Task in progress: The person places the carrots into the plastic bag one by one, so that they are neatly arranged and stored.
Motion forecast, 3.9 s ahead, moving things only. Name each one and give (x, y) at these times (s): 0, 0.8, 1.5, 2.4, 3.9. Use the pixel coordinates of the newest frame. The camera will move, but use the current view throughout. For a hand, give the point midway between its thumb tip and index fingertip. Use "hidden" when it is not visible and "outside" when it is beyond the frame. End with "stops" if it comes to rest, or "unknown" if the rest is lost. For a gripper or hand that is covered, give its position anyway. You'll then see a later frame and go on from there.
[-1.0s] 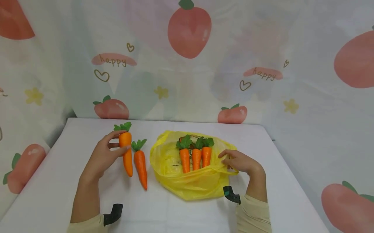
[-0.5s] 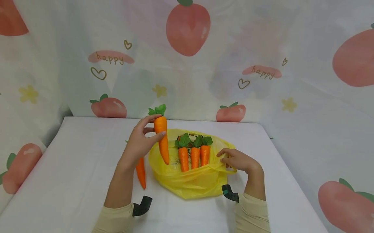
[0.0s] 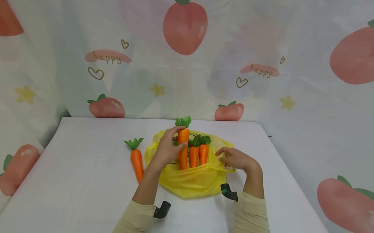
orange toy carrot with broad leaves: (183, 142) (184, 156) (178, 159) (174, 163) (174, 163)
orange toy carrot with pointed leaves: (137, 164) (137, 164) (137, 164) (137, 164) (132, 157)
left hand: (193, 136) (194, 150) (195, 147) (147, 140) (142, 145)

